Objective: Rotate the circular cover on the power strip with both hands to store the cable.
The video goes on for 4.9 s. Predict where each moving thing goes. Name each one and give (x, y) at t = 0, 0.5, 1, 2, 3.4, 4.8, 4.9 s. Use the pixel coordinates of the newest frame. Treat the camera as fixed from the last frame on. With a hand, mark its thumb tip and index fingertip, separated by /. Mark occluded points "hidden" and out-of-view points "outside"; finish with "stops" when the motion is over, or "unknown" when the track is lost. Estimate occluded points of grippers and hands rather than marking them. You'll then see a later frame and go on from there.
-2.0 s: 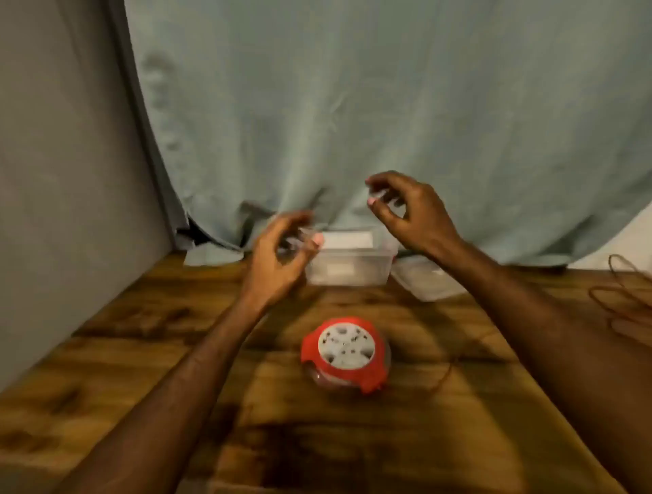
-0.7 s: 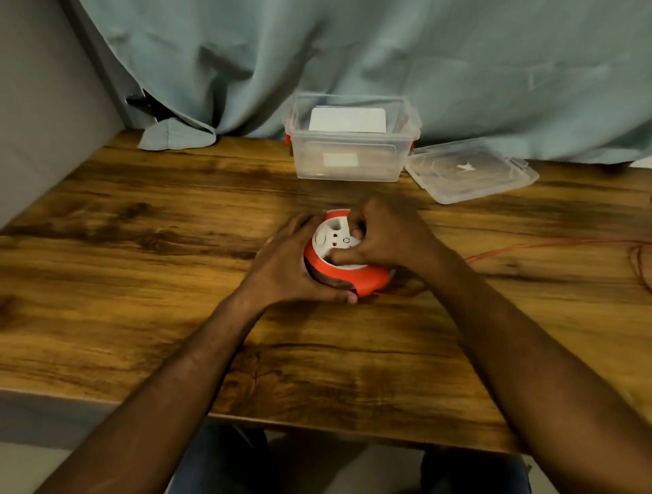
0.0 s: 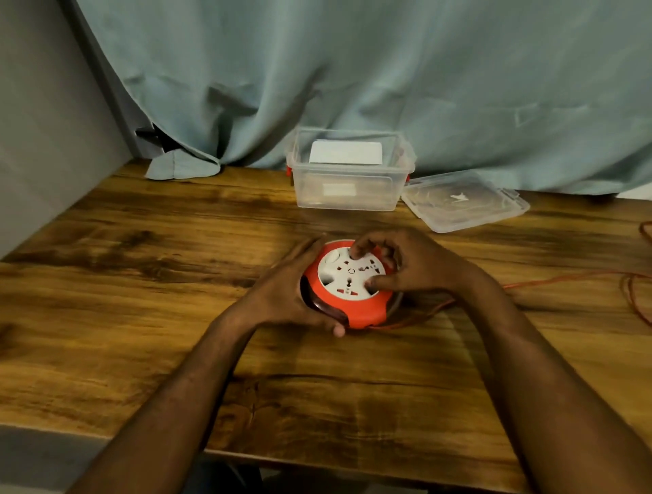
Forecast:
round orange and white power strip reel with cable: (350, 281) (345, 273) (344, 277) (338, 258) (324, 238) stops
left hand: (341, 332)/(328, 236) (323, 233)/(324, 239) (322, 228)/(327, 235) (309, 214)/(316, 219) (289, 196)/(307, 197) (286, 199)/(297, 198) (286, 199)/(297, 198)
right hand: (363, 282)/(352, 251) (357, 279)/(343, 250) (352, 282)/(364, 251) (346, 263)/(343, 231) (337, 238)/(316, 214) (338, 240)/(312, 208) (337, 241)/(315, 206)

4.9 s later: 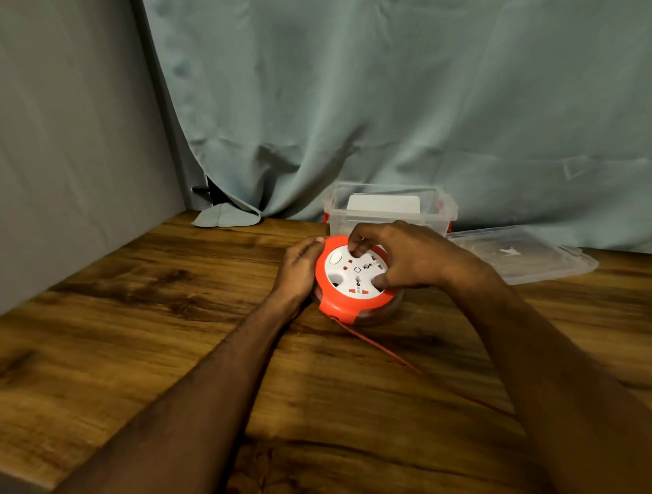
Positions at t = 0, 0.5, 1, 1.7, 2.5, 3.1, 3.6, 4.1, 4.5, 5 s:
right hand: (374, 286)/(351, 247) (343, 287)/(377, 268) (378, 278)/(345, 243) (365, 289)/(353, 252) (338, 282)/(368, 281) (351, 282)/(355, 251) (337, 262)/(364, 266) (365, 289)/(364, 244) (347, 286)/(378, 266) (340, 269)/(373, 284)

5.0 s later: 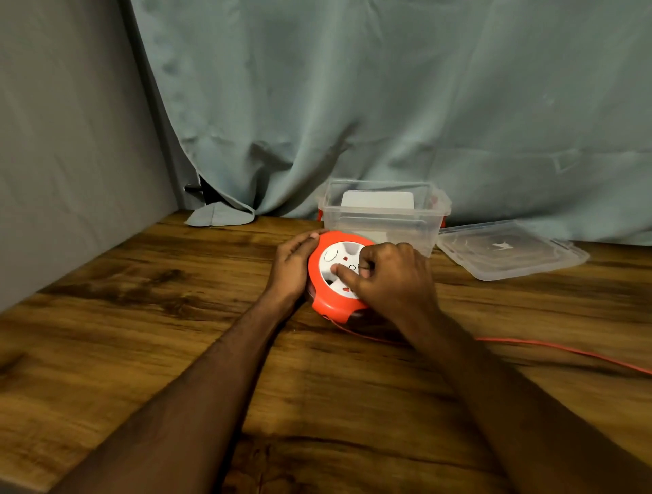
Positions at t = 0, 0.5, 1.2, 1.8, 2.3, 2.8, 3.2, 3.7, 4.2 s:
right hand: (334, 265)/(368, 279) (362, 283)/(355, 231) (354, 290)/(362, 246) (332, 274)/(362, 254) (362, 276)/(354, 224) (352, 280)/(353, 223) (363, 292)/(359, 232) (348, 293)/(367, 252) (330, 272)/(364, 272)

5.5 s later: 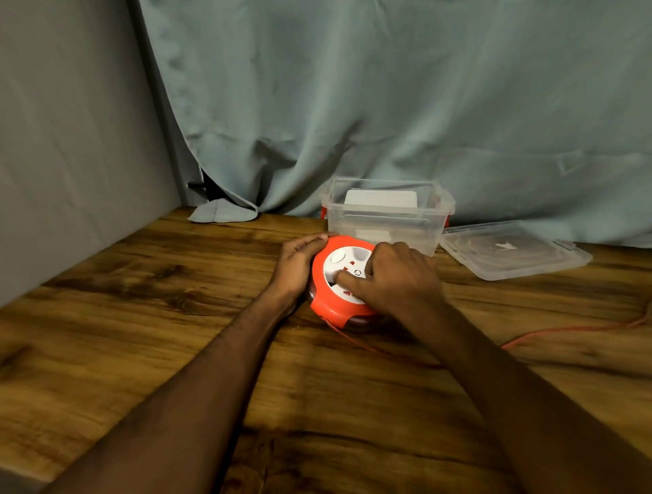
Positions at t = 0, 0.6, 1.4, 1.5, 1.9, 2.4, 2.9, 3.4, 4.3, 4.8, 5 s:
right hand: (331, 270)/(362, 259) (373, 283)/(360, 249) (332, 272)/(365, 262) (333, 268)/(363, 271) (377, 275)/(361, 250) (368, 293)/(365, 254) (338, 283)/(382, 274) (345, 266)/(375, 276) (364, 293)/(372, 257) (334, 277)/(368, 277) (333, 274)/(360, 263)

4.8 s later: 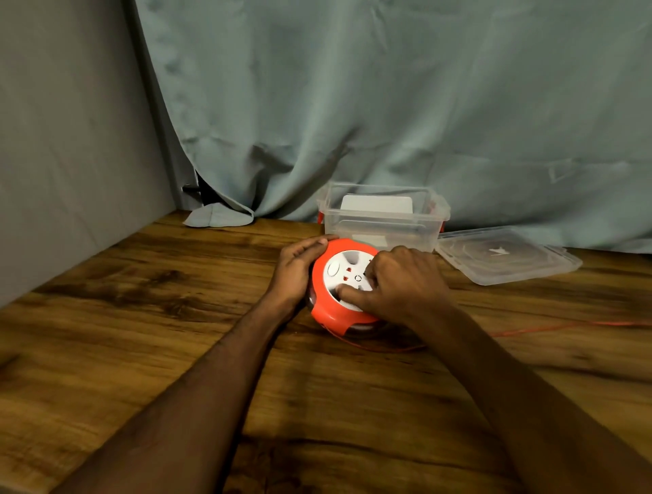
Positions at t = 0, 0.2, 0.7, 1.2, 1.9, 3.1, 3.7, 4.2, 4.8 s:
right hand: (333, 283)/(366, 283) (332, 280)/(358, 268) (376, 286)/(359, 258) (377, 299)/(358, 263) (340, 300)/(378, 279) (367, 295)/(354, 255) (340, 297)/(375, 270) (330, 276)/(357, 255) (370, 292)/(358, 256)

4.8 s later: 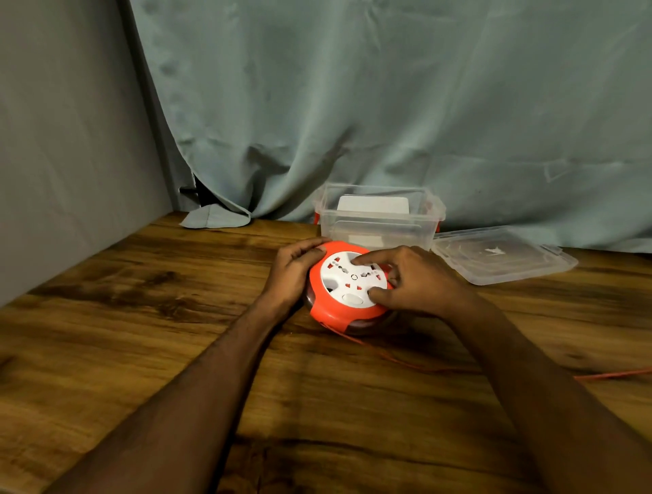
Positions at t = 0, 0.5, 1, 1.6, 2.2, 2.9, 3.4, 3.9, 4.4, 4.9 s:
right hand: (365, 292)/(353, 257) (355, 298)/(361, 262) (328, 282)/(365, 271) (367, 277)/(357, 260) (369, 288)/(357, 258) (361, 308)/(364, 273) (333, 288)/(372, 267) (328, 280)/(374, 260) (353, 272)/(356, 259) (352, 293)/(359, 259)

